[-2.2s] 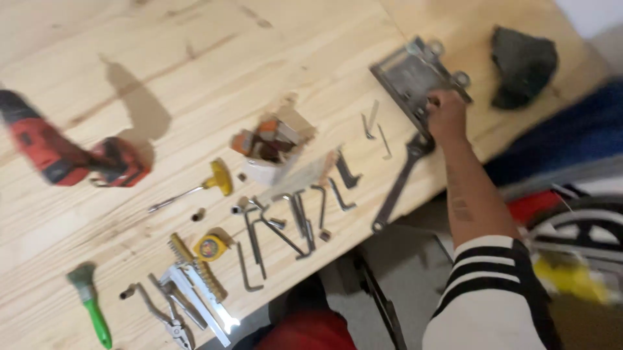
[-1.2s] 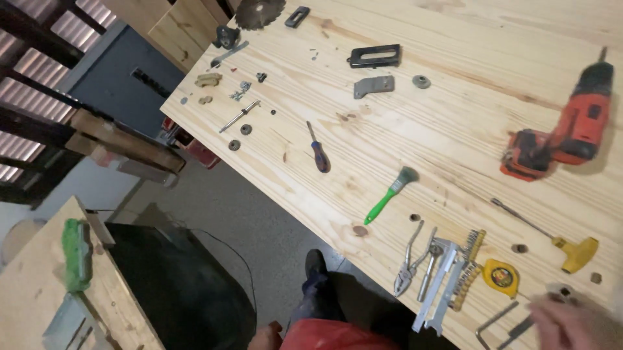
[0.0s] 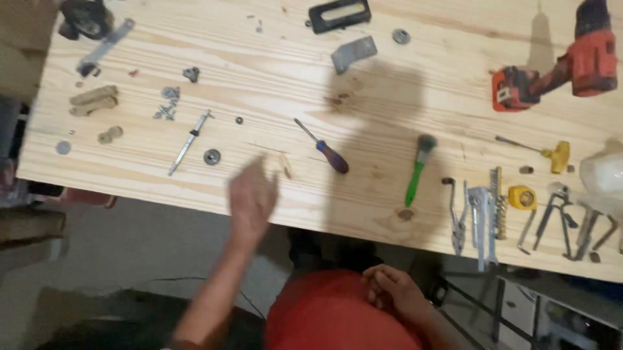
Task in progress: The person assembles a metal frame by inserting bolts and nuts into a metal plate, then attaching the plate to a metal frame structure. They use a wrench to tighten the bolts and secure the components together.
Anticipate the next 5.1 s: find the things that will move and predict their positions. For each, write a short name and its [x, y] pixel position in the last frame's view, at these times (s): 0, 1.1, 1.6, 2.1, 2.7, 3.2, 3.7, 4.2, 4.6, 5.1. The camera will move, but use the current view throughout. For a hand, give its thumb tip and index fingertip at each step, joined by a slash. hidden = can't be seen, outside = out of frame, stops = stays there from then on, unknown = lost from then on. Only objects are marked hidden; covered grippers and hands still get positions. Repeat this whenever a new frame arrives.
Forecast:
right hand: [373, 275]/[362, 283] outside outside outside outside outside outside outside outside outside

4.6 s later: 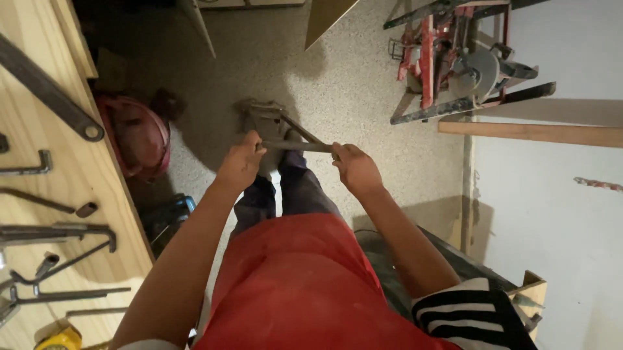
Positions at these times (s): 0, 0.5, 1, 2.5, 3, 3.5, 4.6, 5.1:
metal frame with crossbar and base plate: [290, 140] [283, 141] [293, 123] hidden hidden [281, 153] [283, 127] [279, 125]
small metal bevel gear: hidden hidden [242, 162] [255, 149] [252, 157] hidden hidden [253, 136]
small metal bevel gear: [337, 154] [337, 158] [343, 151] hidden hidden [346, 189] [336, 157] [335, 157]
left hand: [263, 149]/[258, 144] [246, 154]/[241, 146] [247, 165]/[242, 151] [272, 147]/[249, 138] [270, 153]/[257, 150] [268, 147]/[268, 146] [276, 143]/[277, 135] [279, 131]/[285, 133]

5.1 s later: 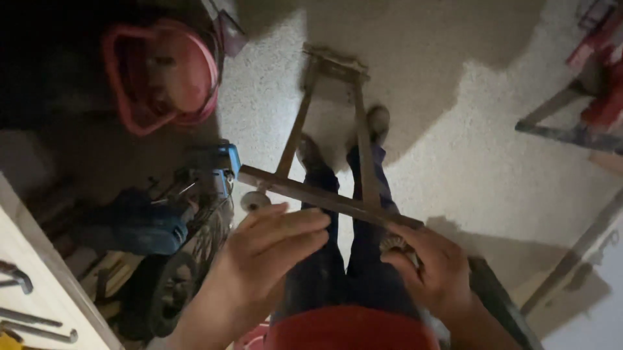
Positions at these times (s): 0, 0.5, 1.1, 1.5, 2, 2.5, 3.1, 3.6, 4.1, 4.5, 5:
metal frame with crossbar and base plate: [329, 156] [326, 159] [324, 160] [317, 169] [337, 156] [349, 130] [358, 109] [346, 106] [355, 96] [364, 95] [364, 91]
small metal bevel gear: [255, 202] [255, 202] [261, 198] [263, 199] [277, 164] [293, 110] [284, 73] [271, 70] [297, 45] [313, 46] [312, 33]
small metal bevel gear: [397, 248] [396, 247] [400, 241] [400, 241] [419, 214] hidden hidden hidden hidden hidden [465, 139]
left hand: [287, 237]/[301, 239] [244, 203]/[219, 178] [295, 202]/[244, 207] [280, 180]/[241, 201] [290, 143]/[242, 173] [325, 114]/[256, 123] [323, 69]/[306, 59] [297, 48]/[287, 76] [327, 19]/[294, 60] [326, 40]/[314, 61] [330, 30]/[320, 39]
right hand: [385, 258]/[389, 230] [387, 253]/[393, 227] [391, 249]/[396, 223] [391, 250]/[397, 221] [399, 231]/[427, 194] [399, 180]/[443, 167] [437, 122]/[465, 140] [444, 114]/[457, 138] [472, 102]/[476, 127] [457, 112]/[466, 126] [416, 164]/[487, 97]

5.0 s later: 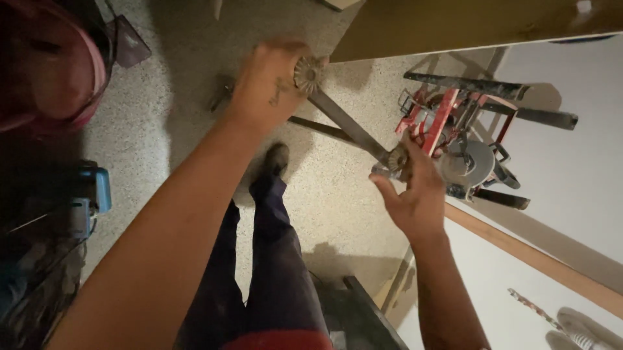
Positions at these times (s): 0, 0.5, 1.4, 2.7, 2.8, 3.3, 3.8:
metal frame with crossbar and base plate: [336, 122] [327, 114] [316, 156] [289, 175] [288, 184] [283, 194] [288, 196]
small metal bevel gear: [309, 74] [356, 45] [322, 125] [277, 163] [272, 172] [266, 183] [259, 181]
small metal bevel gear: [397, 159] [415, 145] [398, 209] [351, 242] stops
left hand: [317, 75]/[312, 79] [344, 56]/[334, 67] [310, 127]/[320, 113] [299, 170]/[284, 180] [295, 175]/[269, 183] [298, 185]/[298, 191] [295, 175]/[295, 181]
right hand: [369, 175]/[406, 135] [405, 167]/[414, 140] [378, 218]/[385, 197] [335, 207]/[337, 189] [322, 194]/[302, 161] [286, 218]/[265, 198] [257, 222]/[243, 190]

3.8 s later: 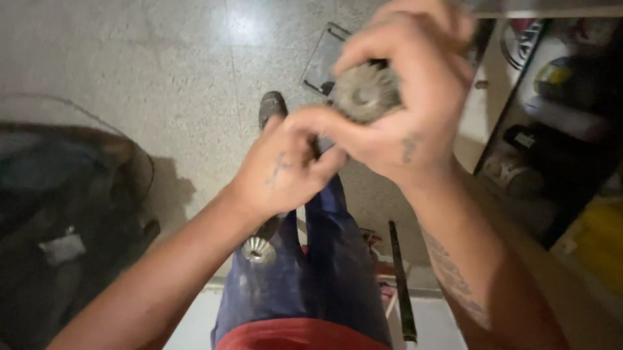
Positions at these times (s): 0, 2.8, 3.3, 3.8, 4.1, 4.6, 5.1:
metal frame with crossbar and base plate: [321, 146] [327, 118] [336, 124] [326, 118] [319, 122] [328, 115] [379, 115]
small metal bevel gear: [366, 93] hidden [383, 86] [377, 85] [367, 89] hidden hidden
small metal bevel gear: [258, 250] [243, 233] [248, 239] [242, 235] [245, 236] [319, 256] [416, 261]
left hand: [342, 148]/[328, 149] [358, 136]/[336, 149] [357, 146]/[341, 154] [359, 143]/[338, 147] [355, 146]/[329, 149] [405, 166]/[392, 170] [488, 145]/[475, 145]

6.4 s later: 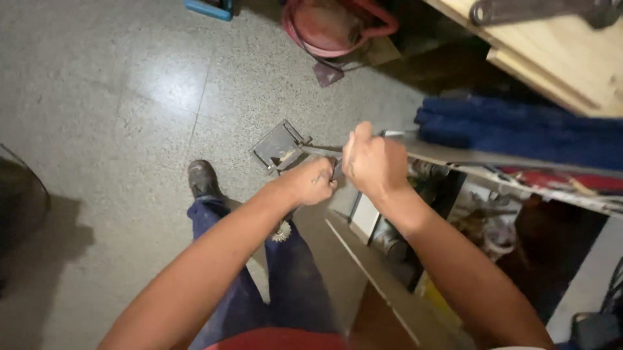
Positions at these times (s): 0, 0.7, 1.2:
metal frame with crossbar and base plate: [307, 165] [304, 176] [329, 190]
small metal bevel gear: [280, 231] [294, 247] [304, 259]
left hand: [337, 184]/[326, 185] [351, 183]/[339, 186] [358, 213]/[345, 215]
right hand: [351, 138]/[363, 139] [353, 151]/[375, 149] [383, 188]/[384, 188]

